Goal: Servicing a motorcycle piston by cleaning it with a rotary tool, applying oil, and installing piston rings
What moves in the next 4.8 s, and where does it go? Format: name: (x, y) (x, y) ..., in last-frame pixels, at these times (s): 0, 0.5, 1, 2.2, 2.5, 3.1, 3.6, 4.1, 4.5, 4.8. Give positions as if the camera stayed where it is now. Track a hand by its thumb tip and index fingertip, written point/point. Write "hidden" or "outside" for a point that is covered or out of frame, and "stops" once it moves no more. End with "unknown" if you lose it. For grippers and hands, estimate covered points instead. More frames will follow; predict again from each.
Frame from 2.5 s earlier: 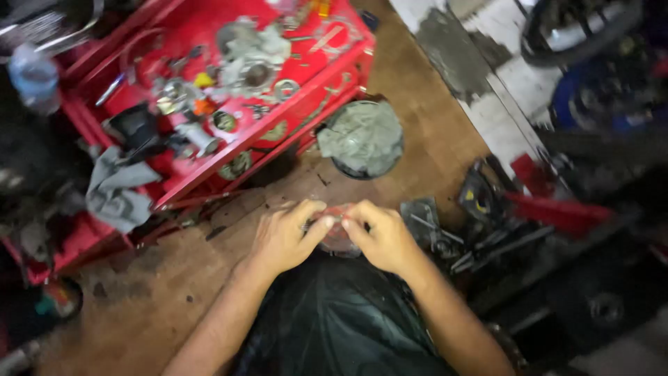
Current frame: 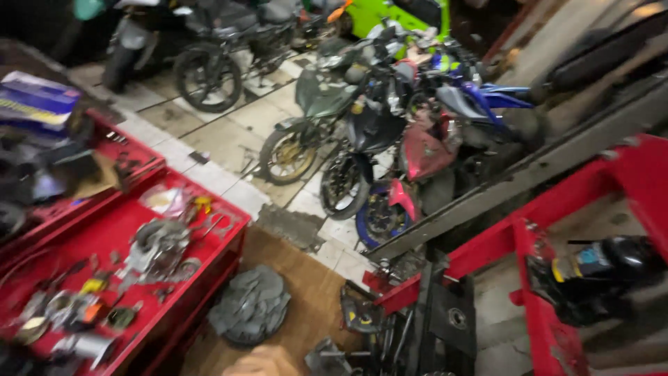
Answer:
silver piston: hidden hidden outside (214, 358) (239, 318) (239, 324) (241, 321) (235, 346) outside outside
clear plastic packet with red print: hidden outside outside (218, 342) (248, 301) (271, 265) hidden hidden hidden hidden
bunch of piston rings: hidden outside outside (207, 332) (233, 293) (221, 307) (220, 301) (210, 326) outside outside
small red and clear wrapper scrap: hidden hidden hidden hidden hidden (216, 314) (225, 299) (231, 287) outside outside
right hand: outside outside (236, 371)/outside (226, 332)/(229, 330) (241, 301)/(244, 298) (266, 263)/(268, 259) (233, 291)/(217, 290) (233, 281)/(231, 280) (266, 293)/(261, 294) (263, 328)/(260, 331)

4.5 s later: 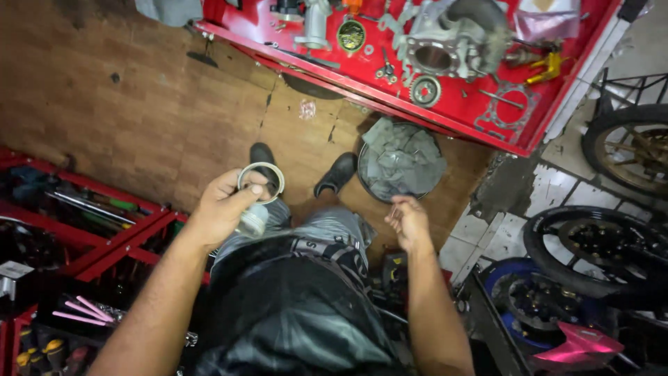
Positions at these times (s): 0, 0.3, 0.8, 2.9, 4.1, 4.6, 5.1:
silver piston: (252, 219) (209, 209) (158, 201) hidden outside outside outside
bunch of piston rings: (261, 183) (211, 178) (141, 179) hidden hidden outside outside
left hand: (260, 189)/(264, 180) (211, 186)/(212, 171) (151, 187)/(134, 169) outside outside outside outside
right hand: (396, 204)/(394, 198) (358, 203)/(354, 201) (322, 141)/(328, 142) outside outside outside outside

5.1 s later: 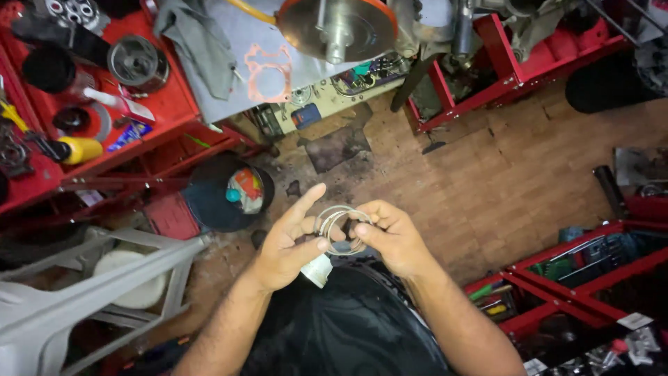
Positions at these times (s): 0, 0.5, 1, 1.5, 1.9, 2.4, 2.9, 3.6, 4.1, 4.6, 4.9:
silver piston: (316, 270) (334, 262) (308, 248) (280, 235) (292, 222) (344, 212) (373, 214) (356, 190) (344, 169) (368, 153) (364, 167)
bunch of piston rings: (342, 230) (358, 229) (331, 214) hidden hidden hidden hidden (274, 75) stops
thin steel piston ring: hidden hidden (356, 233) (362, 216) (367, 204) hidden hidden hidden hidden (390, 118) (407, 146)
left hand: (330, 245)/(323, 187) (352, 238)/(353, 192) (321, 224)/(328, 182) (284, 205)/(290, 166) (287, 199)/(290, 170) (336, 206)/(333, 179) (292, 184)/(301, 170) (268, 94)/(269, 91) (282, 119)/(294, 110) (362, 178)/(366, 133) (359, 187)/(358, 144)
right hand: (356, 229)/(352, 215) (384, 230)/(378, 213) (377, 232)/(379, 220) (388, 233)/(393, 215) (376, 221)/(381, 216) (355, 228)/(374, 195) (373, 221)/(390, 191) (354, 195)/(380, 180) (339, 175)/(372, 157) (362, 181)/(397, 132) (413, 158)/(419, 145)

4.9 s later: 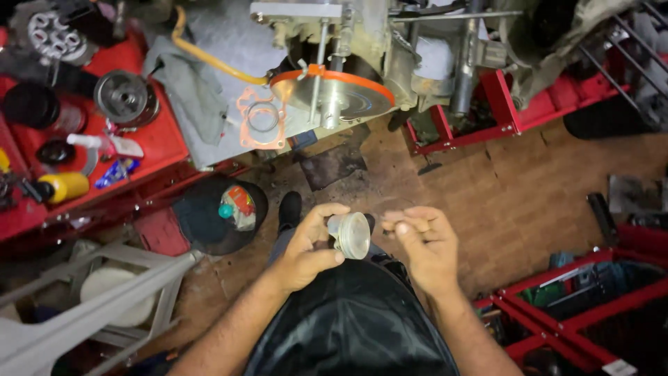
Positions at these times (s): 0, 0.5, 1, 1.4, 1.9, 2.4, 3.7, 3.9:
silver piston: (350, 235) (303, 231) (210, 201) (241, 213) (234, 231) (186, 213) (205, 198) (223, 184)
thin steel piston ring: (395, 212) (359, 214) (286, 186) (296, 182) (293, 150) (258, 123) hidden hidden
left hand: (344, 256)/(345, 209) (285, 249)/(302, 205) (187, 221)/(218, 171) (221, 235)/(244, 183) (224, 252)/(229, 209) (174, 228)/(190, 199) (202, 191)/(219, 184) (240, 177)/(244, 178)
right hand: (400, 226)/(406, 212) (370, 228)/(376, 224) (293, 209)/(308, 199) (317, 187)/(323, 181) (300, 161)/(306, 156) (261, 138)/(266, 142) (273, 127)/(273, 125) (274, 130)/(272, 127)

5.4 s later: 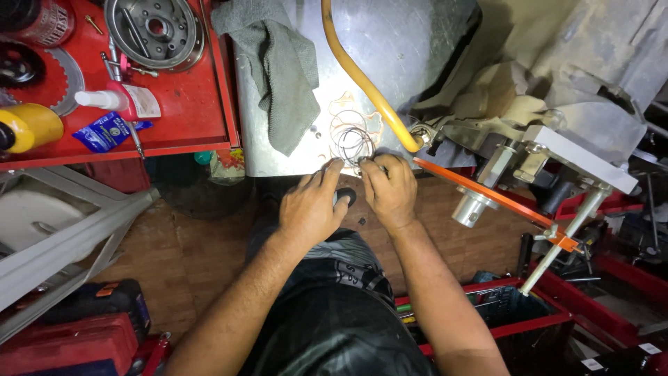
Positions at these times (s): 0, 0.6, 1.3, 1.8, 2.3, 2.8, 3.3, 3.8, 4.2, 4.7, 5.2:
silver piston: hidden hidden hidden hidden (320, 200) (315, 248) (322, 265) (341, 310) (407, 355) (448, 368) (407, 357)
copper-coloured oil ring: hidden hidden hidden (345, 156) (347, 176) (367, 249) (356, 278) (407, 277) (460, 291) (481, 370) outside
left hand: (346, 201)/(341, 160) (345, 201)/(340, 158) (341, 200)/(336, 164) (330, 204)/(325, 165) (330, 205)/(328, 159) (329, 220)/(338, 234) (343, 267)/(343, 269) (313, 325)/(351, 271) outside/(398, 311) outside/(435, 331) outside/(393, 327)
right hand: (365, 167)/(364, 163) (372, 162)/(370, 159) (350, 174)/(351, 169) (351, 178)/(351, 176) (362, 192)/(363, 191) (373, 262)/(373, 261) (394, 275)/(392, 245) (434, 286)/(435, 285) (479, 311)/(483, 308) outside outside

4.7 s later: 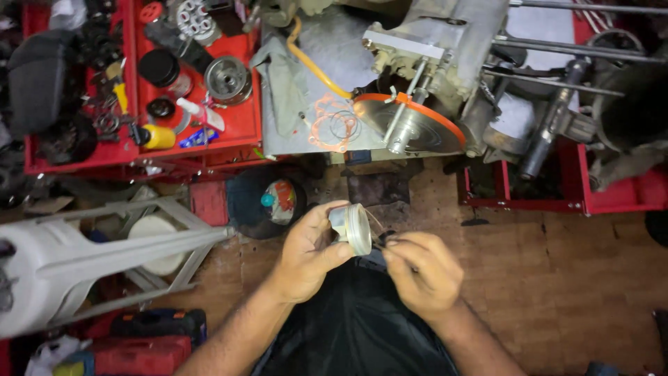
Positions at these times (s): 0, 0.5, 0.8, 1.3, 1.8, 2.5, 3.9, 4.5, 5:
silver piston: (351, 228) (313, 210) (300, 210) (297, 202) (300, 200) (298, 198) (300, 206) (283, 209) (180, 203)
copper-coloured oil ring: (374, 223) (320, 214) (303, 211) (307, 202) hidden hidden hidden hidden hidden
left hand: (349, 249)/(346, 205) (312, 235)/(308, 192) (299, 236)/(294, 191) (288, 218)/(295, 177) (303, 230)/(290, 168) (293, 223)/(285, 162) (293, 227)/(307, 174) (282, 224)/(285, 192) (174, 215)/(180, 194)
right hand: (388, 253)/(391, 247) (325, 237)/(326, 237) (304, 240)/(304, 237) (306, 234)/(316, 231) (317, 208)/(320, 172) (304, 236)/(313, 167) (298, 237)/(298, 182) (275, 236)/(267, 191) (230, 132)/(232, 114)

